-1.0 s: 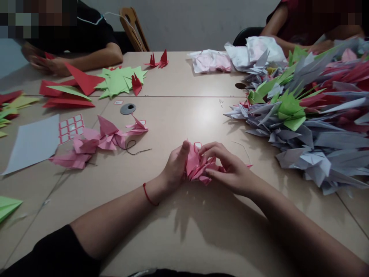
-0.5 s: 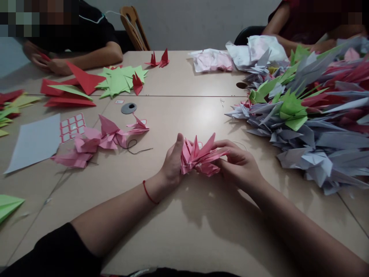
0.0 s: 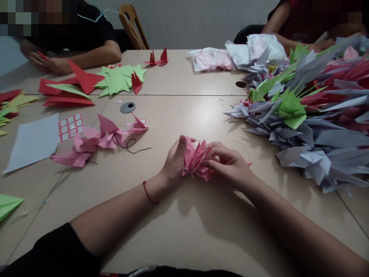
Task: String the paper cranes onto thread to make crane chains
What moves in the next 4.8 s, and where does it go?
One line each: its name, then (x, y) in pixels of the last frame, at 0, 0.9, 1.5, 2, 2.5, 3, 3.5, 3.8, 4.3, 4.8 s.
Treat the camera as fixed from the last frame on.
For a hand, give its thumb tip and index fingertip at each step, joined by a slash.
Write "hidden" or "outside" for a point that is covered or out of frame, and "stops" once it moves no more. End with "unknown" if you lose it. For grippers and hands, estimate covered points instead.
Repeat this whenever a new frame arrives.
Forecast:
bunch of threaded pink paper cranes: (197, 159) (195, 164) (187, 157) (200, 162) (201, 159) (196, 163) (197, 168) (203, 167) (199, 161) (200, 163)
left hand: (182, 135)/(197, 144) (198, 146)/(202, 147) (200, 149)/(188, 150) (203, 162)/(194, 156) (204, 158)/(199, 153) (207, 158)/(201, 158) (213, 159)/(206, 163) (222, 185)/(208, 170) (216, 168)/(204, 160) (213, 165)/(201, 159)
right hand: (203, 162)/(203, 165) (197, 158)/(198, 157) (216, 163)/(213, 167) (217, 178)/(211, 157) (224, 165)/(228, 168) (216, 170)/(218, 176) (223, 166)/(216, 171) (216, 167)/(215, 165) (218, 177)/(221, 182) (224, 168)/(225, 182)

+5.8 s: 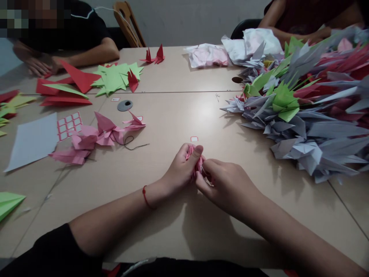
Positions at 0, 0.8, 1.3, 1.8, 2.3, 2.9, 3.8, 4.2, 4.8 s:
bunch of threaded pink paper cranes: (195, 161) (193, 160) (190, 158) (186, 157) (200, 165) (193, 156) (190, 160) (190, 159) (196, 165)
left hand: (201, 142)/(198, 154) (205, 149)/(203, 156) (199, 142)/(199, 149) (202, 150)/(196, 148) (211, 174)/(209, 169) (206, 157)/(198, 155) (193, 138)/(192, 147) (195, 140)/(191, 147) (206, 154)/(208, 149)
right hand: (200, 172)/(205, 178) (198, 167)/(199, 167) (213, 163)/(211, 166) (216, 179)/(208, 162) (216, 155)/(201, 151) (234, 141)/(236, 151) (216, 158)/(216, 161) (219, 161)/(217, 165) (200, 157)/(200, 159)

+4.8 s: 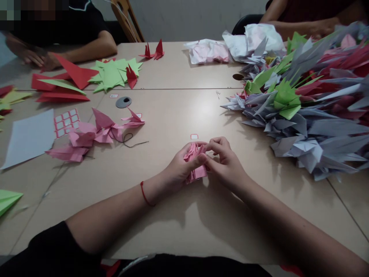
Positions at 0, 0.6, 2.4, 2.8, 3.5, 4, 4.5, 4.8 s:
bunch of threaded pink paper cranes: (195, 162) (195, 166) (196, 156) (200, 156) (184, 154) (175, 154) (196, 170) (194, 170)
left hand: (206, 152)/(208, 147) (203, 143)/(203, 145) unknown
right hand: (199, 155)/(199, 157) (190, 178)/(183, 149) (191, 158)/(193, 155) (196, 155)/(200, 165) (199, 166)/(201, 176) (189, 203)/(190, 185) (191, 187)/(182, 166) (189, 193)/(192, 147)

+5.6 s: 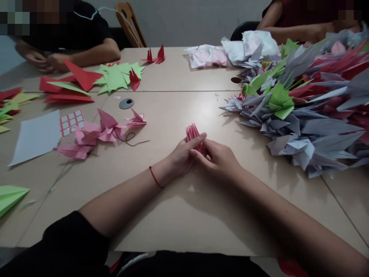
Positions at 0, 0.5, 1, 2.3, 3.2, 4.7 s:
left hand: (207, 135)/(204, 145) (201, 141)/(202, 137) (200, 140)/(201, 136) (201, 140)/(204, 134) (200, 136)/(205, 132) (204, 139)/(208, 138)
right hand: (193, 152)/(202, 156) (201, 144)/(205, 151) (211, 132)/(212, 147) (206, 140)/(200, 142) (208, 137)/(203, 143) (203, 143)/(203, 144)

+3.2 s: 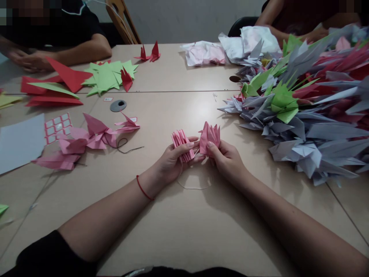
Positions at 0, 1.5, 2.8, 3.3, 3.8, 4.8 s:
bunch of threaded pink paper cranes: (196, 144) (198, 148) (199, 149) (205, 150) (224, 139) (227, 138)
left hand: (197, 145)/(203, 139) (202, 149)/(206, 145) (199, 145)/(206, 143) (197, 150)/(209, 138) (207, 157)/(208, 160) (212, 175)/(208, 181)
right hand: (207, 144)/(201, 150) (201, 151)/(201, 151) (199, 156)/(198, 146) (196, 159)/(194, 148) (211, 142)/(211, 141) (216, 140)/(218, 138)

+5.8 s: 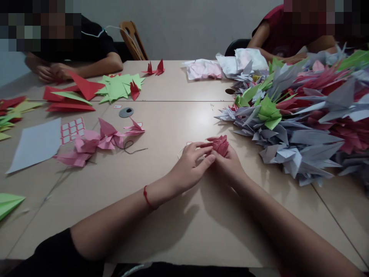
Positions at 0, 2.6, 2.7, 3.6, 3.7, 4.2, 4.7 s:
bunch of threaded pink paper cranes: (220, 145) (322, 82) stops
loose pink crane chain with dark thread: (100, 142) (113, 112) (113, 112) (119, 114) stops
pale grey paper crane chain: (286, 157) hidden hidden (201, 156) (201, 158) (203, 157) (199, 154)
left hand: (211, 156)/(214, 149) (146, 123)/(142, 109) (147, 124)/(143, 110) (194, 155)/(189, 144) (188, 149)/(185, 141) (176, 135)/(181, 132) (171, 130)/(186, 131)

